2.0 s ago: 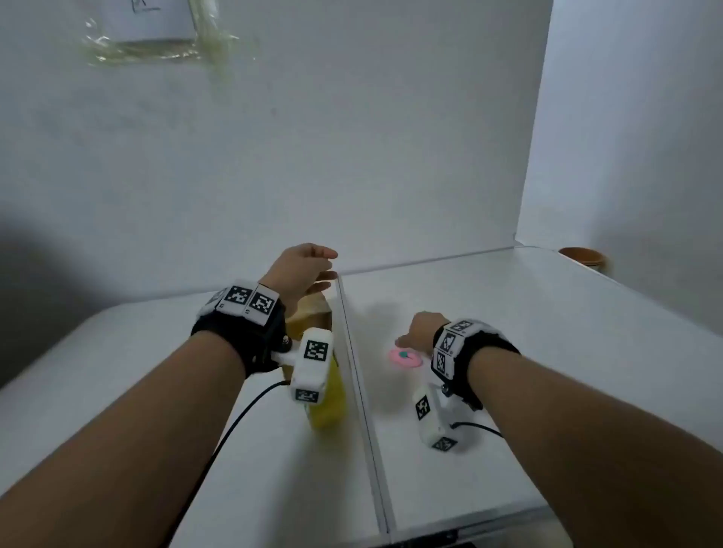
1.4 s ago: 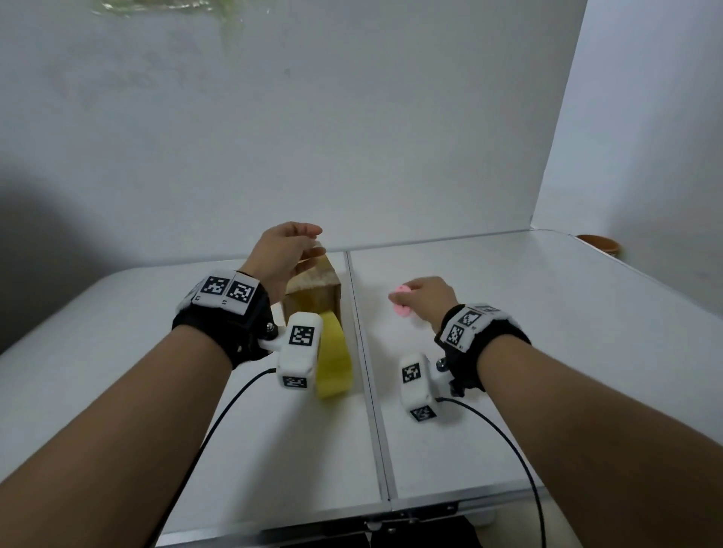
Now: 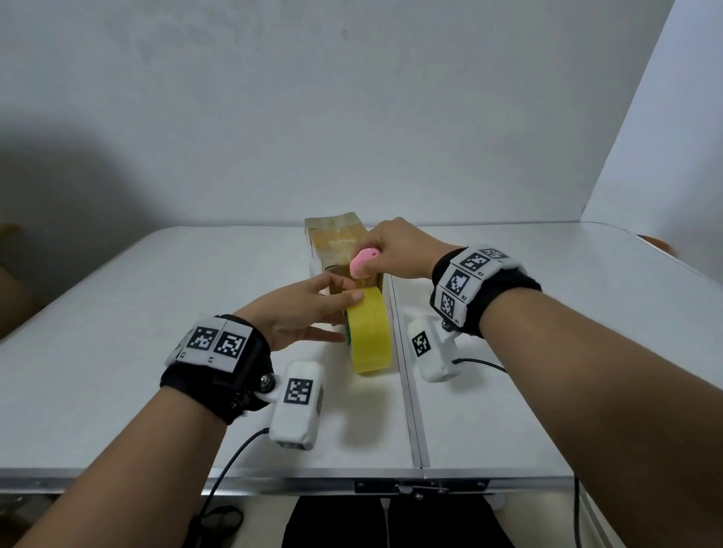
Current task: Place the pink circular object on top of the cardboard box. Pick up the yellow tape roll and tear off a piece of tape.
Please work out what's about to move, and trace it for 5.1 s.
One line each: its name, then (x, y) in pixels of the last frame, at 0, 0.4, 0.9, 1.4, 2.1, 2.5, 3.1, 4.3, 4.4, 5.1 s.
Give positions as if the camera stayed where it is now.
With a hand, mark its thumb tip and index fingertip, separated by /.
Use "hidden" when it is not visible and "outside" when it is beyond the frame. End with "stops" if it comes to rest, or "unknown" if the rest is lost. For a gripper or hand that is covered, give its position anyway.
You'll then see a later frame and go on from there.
pink round cutter: (364, 262) (360, 267) (358, 267) (358, 267) (353, 273) (366, 275) (354, 220) (351, 239) stops
yellow tape roll: (368, 330) (362, 328) (350, 330) (346, 333) (348, 333) (341, 337) (283, 312) (304, 299) stops
left hand: (364, 297)/(360, 294) (356, 289)/(369, 288) (350, 288)/(362, 292) (358, 285)/(363, 294) (357, 290)/(366, 292) (349, 292)/(358, 297) (287, 273)/(287, 269) (345, 250)/(317, 277) stops
right hand: (355, 273)/(352, 267) (356, 275)/(352, 274) (355, 279)/(351, 275) (354, 277)/(351, 271) (358, 279)/(366, 280) (374, 270)/(384, 274) (350, 221)/(343, 222) (357, 265)/(365, 249) (356, 270)/(367, 254) (340, 281)/(359, 254)

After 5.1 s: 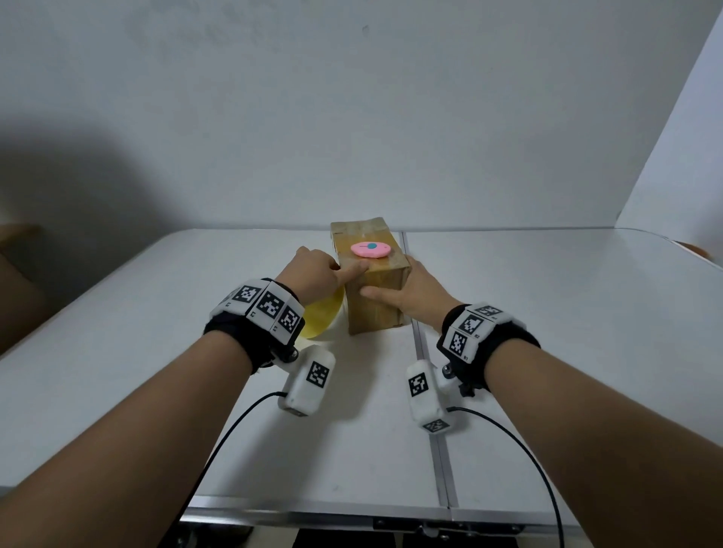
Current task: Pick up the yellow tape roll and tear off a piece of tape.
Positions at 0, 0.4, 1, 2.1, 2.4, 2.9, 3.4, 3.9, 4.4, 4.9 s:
yellow tape roll: (321, 311) (322, 310) (320, 311) (371, 340) (443, 322) (455, 320) (457, 318) (454, 319) stops
left hand: (365, 262)/(330, 289) (363, 261)/(330, 290) (364, 261)/(329, 289) (382, 284)/(392, 262) (449, 273)/(451, 254) (462, 281)/(455, 262) (466, 278)/(456, 264) (444, 268)/(439, 257) (445, 272)/(449, 265) (447, 269)/(452, 267)
right hand: (358, 292)/(377, 262) (364, 302)/(377, 263) (384, 304)/(385, 266) (429, 265)/(413, 263) (460, 255)/(451, 277) (468, 270)/(466, 275) (472, 260)/(469, 265) (472, 267)/(463, 257) (471, 271)/(458, 266) (468, 276)/(454, 268)

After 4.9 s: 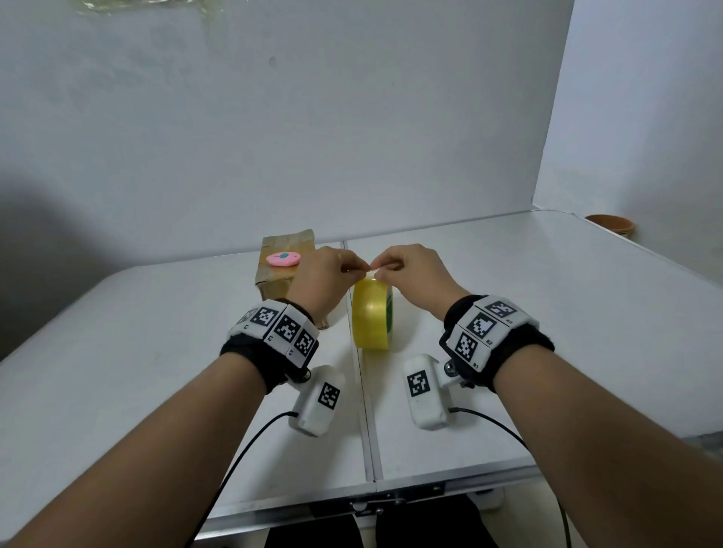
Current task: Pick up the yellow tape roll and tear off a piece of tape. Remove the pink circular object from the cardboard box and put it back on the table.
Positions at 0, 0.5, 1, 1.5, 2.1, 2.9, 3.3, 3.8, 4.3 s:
pink round cutter: (284, 259) (284, 259) (284, 259) (284, 259) (284, 259) (268, 258) (263, 258) (269, 228) (422, 224)
yellow tape roll: (372, 314) (373, 315) (377, 317) (381, 320) (422, 277) (430, 276) stops
left hand: (361, 269)/(367, 266) (364, 269)/(360, 276) (363, 274)/(363, 277) (359, 286)/(368, 284) (355, 253)/(365, 250) (213, 259)/(229, 248) (195, 283)/(209, 271) (198, 272)/(217, 258) (316, 223)/(340, 220)
right hand: (381, 272)/(370, 267) (375, 272)/(393, 287) (371, 278)/(379, 265) (368, 276)/(378, 286) (420, 272)/(423, 278) (285, 249)/(291, 241) (273, 258)/(281, 251) (274, 223)/(280, 209) (421, 219)/(431, 205)

